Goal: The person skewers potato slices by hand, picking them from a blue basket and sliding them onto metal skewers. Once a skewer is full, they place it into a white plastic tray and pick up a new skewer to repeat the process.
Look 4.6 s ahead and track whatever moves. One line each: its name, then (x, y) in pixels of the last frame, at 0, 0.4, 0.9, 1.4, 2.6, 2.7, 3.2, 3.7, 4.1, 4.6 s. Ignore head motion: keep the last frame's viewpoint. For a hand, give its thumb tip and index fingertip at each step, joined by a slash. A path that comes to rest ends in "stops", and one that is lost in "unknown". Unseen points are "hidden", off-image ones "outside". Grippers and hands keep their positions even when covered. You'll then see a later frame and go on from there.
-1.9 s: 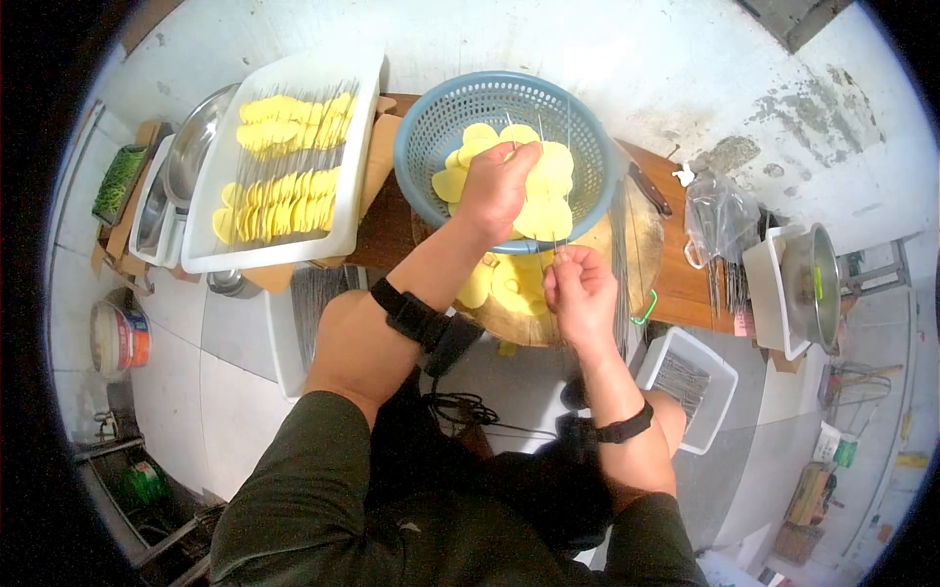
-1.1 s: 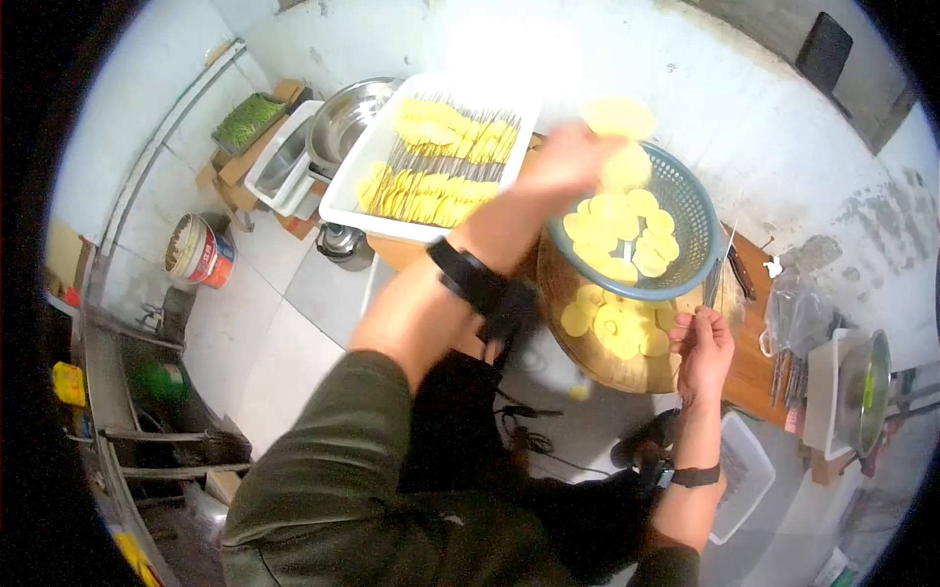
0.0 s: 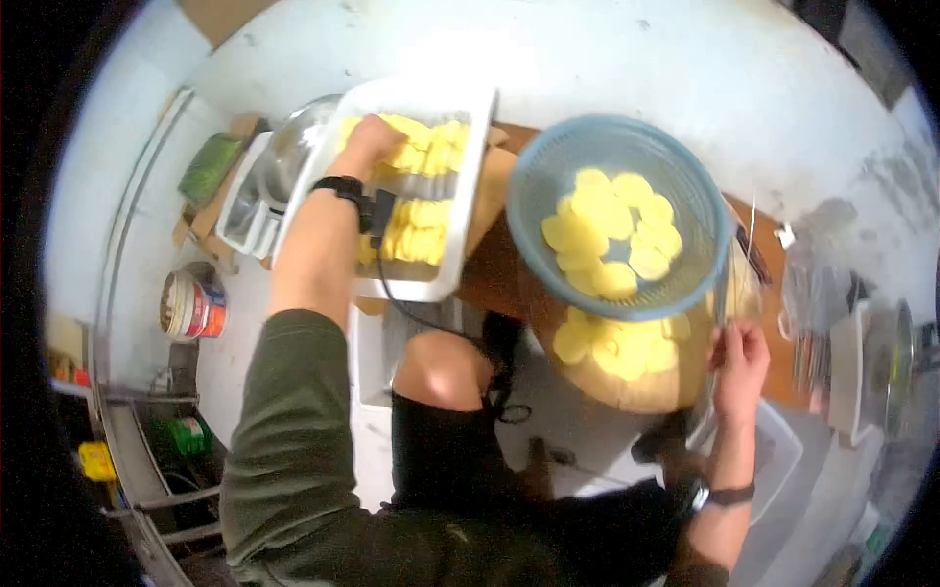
pair of thin metal skewers: hidden (735, 296) (738, 300) (742, 302) (760, 327) (761, 327) (760, 327) (756, 325) (758, 324) (733, 318)
small round potato slice: hidden hidden hidden hidden hidden hidden (667, 189) (640, 171) (618, 158) (618, 158)
left hand: (399, 138)/(382, 129) (537, 132)/(518, 113) (601, 214)/(577, 194) (610, 217)/(610, 186) (603, 222)/(607, 197) (606, 222)/(603, 198) (661, 221)/(646, 210) (632, 191)/(639, 171) (646, 223)/(653, 204) (659, 205)/(663, 205)
right hand: (732, 318)/(726, 323) (722, 331)/(737, 330) (728, 331)/(730, 330) (731, 332)/(731, 336) (762, 356)/(761, 358) (763, 355)/(762, 358) (763, 354)/(762, 358) (761, 352)/(760, 357) (762, 351)/(760, 356) (722, 360)/(716, 356)

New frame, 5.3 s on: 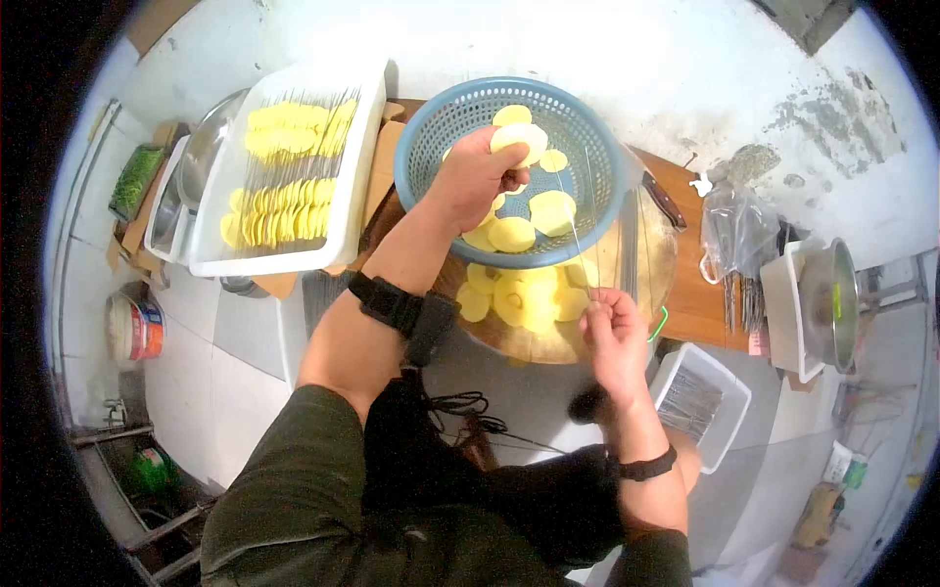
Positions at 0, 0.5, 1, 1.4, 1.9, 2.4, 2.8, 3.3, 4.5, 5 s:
pair of thin metal skewers: (582, 242) (573, 249) (571, 249) (577, 242) (581, 246) (668, 226) (693, 232) (697, 232) (688, 231) (642, 231)
round potato slice: (519, 144) (522, 147) (523, 149) (537, 159) (545, 163) (653, 207) (680, 213) (684, 212) (677, 212) (629, 215)
round potato slice: hidden hidden hidden hidden hidden (561, 214) (555, 212) (550, 194) (530, 129) (531, 129)
left hand: (526, 143)/(533, 141) (529, 144)/(537, 144) (532, 150)/(537, 144) (545, 160)/(545, 155) (550, 161)/(551, 156) (544, 166)/(540, 167) (549, 218)/(535, 194) (553, 192)/(543, 188) (526, 139)/(527, 130) (535, 129)/(534, 123)
right hand: (590, 302)/(585, 296) (589, 308)/(583, 302) (585, 307)/(580, 301) (582, 304)/(578, 300) (584, 306)/(578, 304) (655, 275)/(648, 274) (681, 276)/(675, 274) (686, 280)/(679, 275) (678, 280)/(670, 276) (644, 283)/(637, 279)

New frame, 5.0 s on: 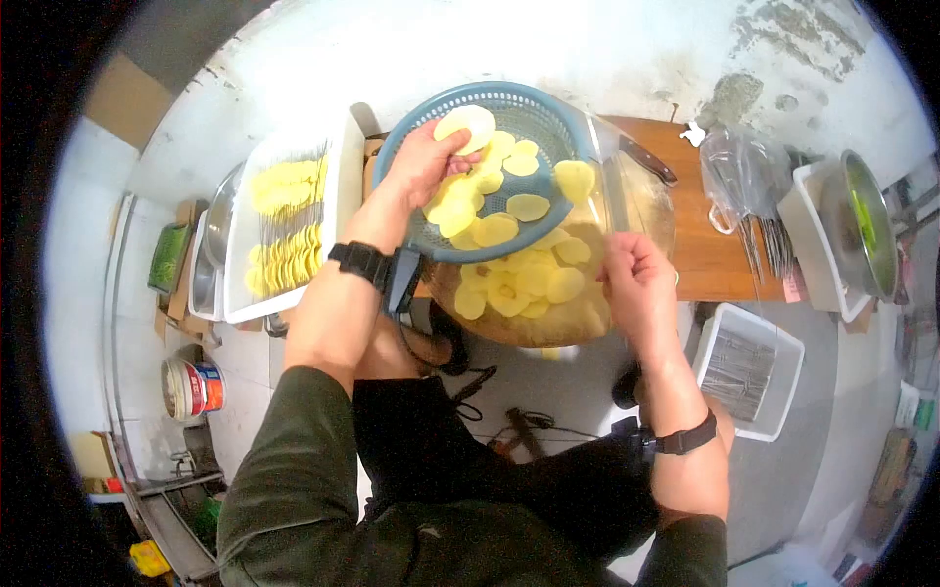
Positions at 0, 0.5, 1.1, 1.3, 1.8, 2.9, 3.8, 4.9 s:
pair of thin metal skewers: (593, 191) (526, 222) (525, 215) (530, 216) (526, 218) (523, 222) (523, 209) (518, 188)
round potato slice: (574, 179) (511, 227) (514, 230) (520, 231) (518, 231) (515, 235) (508, 231) (504, 211)
round potato slice: (466, 129) (441, 163) (443, 152) (448, 149) (442, 150) (439, 149) (464, 160) (475, 168)
left hand: (469, 128)/(472, 123) (437, 158)/(451, 149) (436, 150)/(449, 141) (445, 152)/(456, 140) (443, 146)/(453, 137) (443, 149)/(452, 144) (462, 152)/(464, 142) (484, 176)/(489, 158)
right hand: (609, 244)/(603, 241) (552, 281)/(549, 278) (552, 285)/(548, 282) (557, 286)/(552, 284) (554, 287)/(550, 285) (551, 290)/(548, 289) (545, 285)/(541, 283) (537, 263)/(534, 266)

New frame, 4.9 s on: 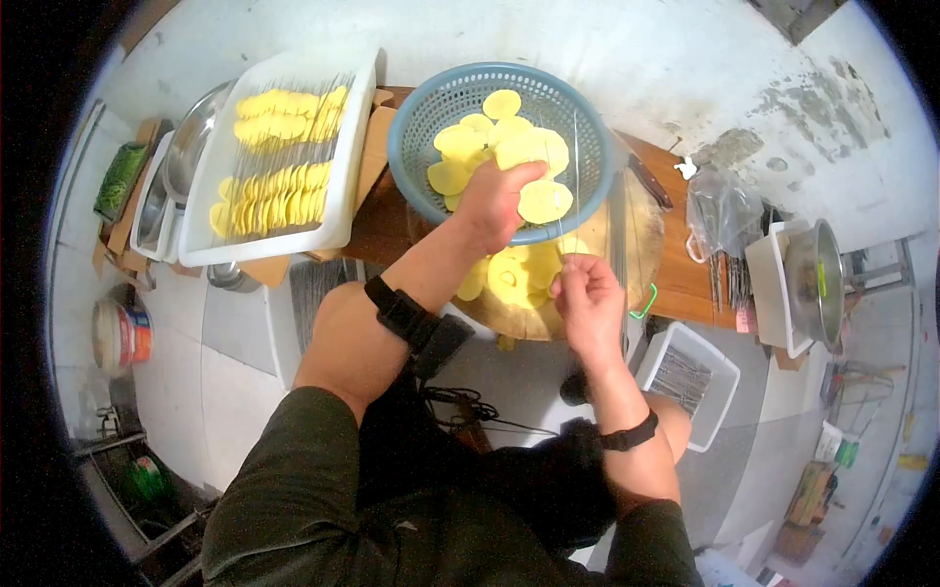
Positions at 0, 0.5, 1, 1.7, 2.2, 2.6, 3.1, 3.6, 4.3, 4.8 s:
pair of thin metal skewers: (566, 183) (561, 177) (573, 172) (541, 194) (534, 195) (524, 190) (518, 187) (518, 187) (529, 183) (527, 183)
round potato slice: (545, 201) (543, 197) (558, 195) (529, 157) (512, 139) (512, 136) (516, 137) (516, 137) (529, 150) (530, 151)
round potato slice: (535, 153) (532, 149) (550, 146) (510, 116) (491, 100) (487, 97) (494, 95) (494, 93) (508, 108) (512, 110)
left hand: (546, 163)/(552, 147) (543, 159)/(551, 146) (547, 164)/(550, 155) (520, 136)/(531, 128) (505, 120)/(514, 109) (501, 114)/(511, 106) (507, 117)/(511, 107) (509, 117)/(512, 107) (523, 129)/(527, 123) (523, 131)/(533, 123)
right hand: (568, 259)/(562, 261) (564, 254)/(556, 254) (574, 250)/(566, 247) (569, 266)/(570, 255) (572, 285)/(572, 262) (565, 291)/(565, 272) (563, 295)/(561, 278) (560, 290)/(558, 275) (557, 284)/(558, 270) (551, 281)/(552, 263)

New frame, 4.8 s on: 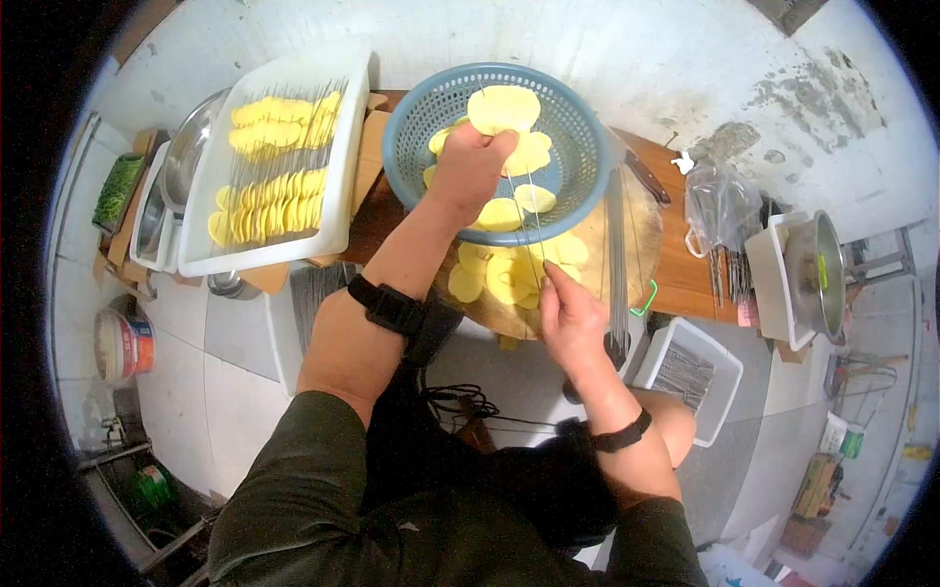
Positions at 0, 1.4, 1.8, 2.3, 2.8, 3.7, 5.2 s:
pair of thin metal skewers: (521, 183) (520, 182) (515, 182) (518, 182) (525, 187) (521, 182) (512, 151)
round potato slice: (523, 151) (525, 190) (521, 190) (525, 193) (532, 201) (526, 195) (513, 155)
round potato slice: (504, 110) (517, 140) (514, 143) (518, 146) (526, 153) (518, 149) (503, 109)
left hand: (515, 131)/(525, 123) (500, 115)/(513, 118) (492, 119)/(512, 118) (505, 124)/(515, 125) (515, 135)/(518, 138) (506, 125)/(515, 139) (519, 195)/(514, 204)
right hand: (548, 281)/(549, 263) (550, 266)/(550, 251) (544, 268)/(543, 252) (547, 263)/(547, 252) (549, 260)/(550, 255) (546, 262)/(549, 253) (541, 254)/(526, 251)

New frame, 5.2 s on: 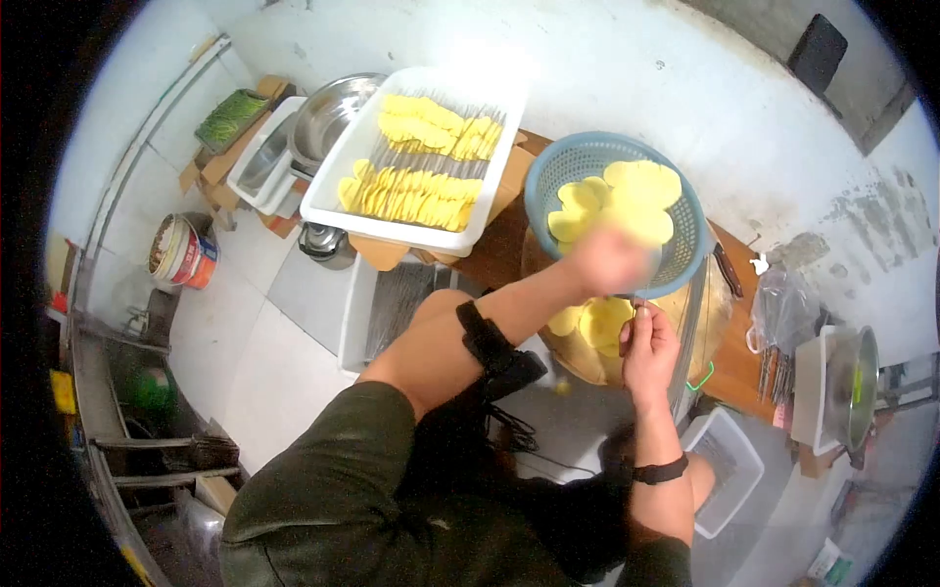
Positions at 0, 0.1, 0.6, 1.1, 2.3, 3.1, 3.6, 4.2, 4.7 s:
pair of thin metal skewers: (642, 220) (630, 196) (440, 95) (415, 126) (416, 128) hidden hidden hidden hidden
round potato slice: (642, 223) (630, 188) (444, 91) hidden hidden hidden hidden hidden hidden
round potato slice: (643, 185) (629, 146) (446, 74) hidden hidden hidden hidden hidden hidden
pair of thin metal skewers: hidden hidden hidden hidden (711, 297) (705, 305) (711, 309) (718, 313) (738, 298)
round potato slice: hidden hidden hidden hidden hidden (638, 204) (633, 202) (653, 212) (689, 298)
left hand: (640, 255)/(634, 262) (622, 216)/(615, 221) (440, 97)/(436, 106) (428, 134)/(421, 141) (426, 145)/(423, 149) (557, 130)/(538, 127) (615, 212)/(619, 189) (650, 207)/(647, 198) (681, 295)/(704, 264)
right hand: (642, 308)/(630, 303) (648, 305)/(637, 297) (680, 312)/(677, 309) (685, 309)/(687, 306) (698, 326)/(708, 319) (696, 331)/(698, 337) (705, 331)/(704, 337) (706, 344)/(700, 343) (712, 330)/(707, 329)

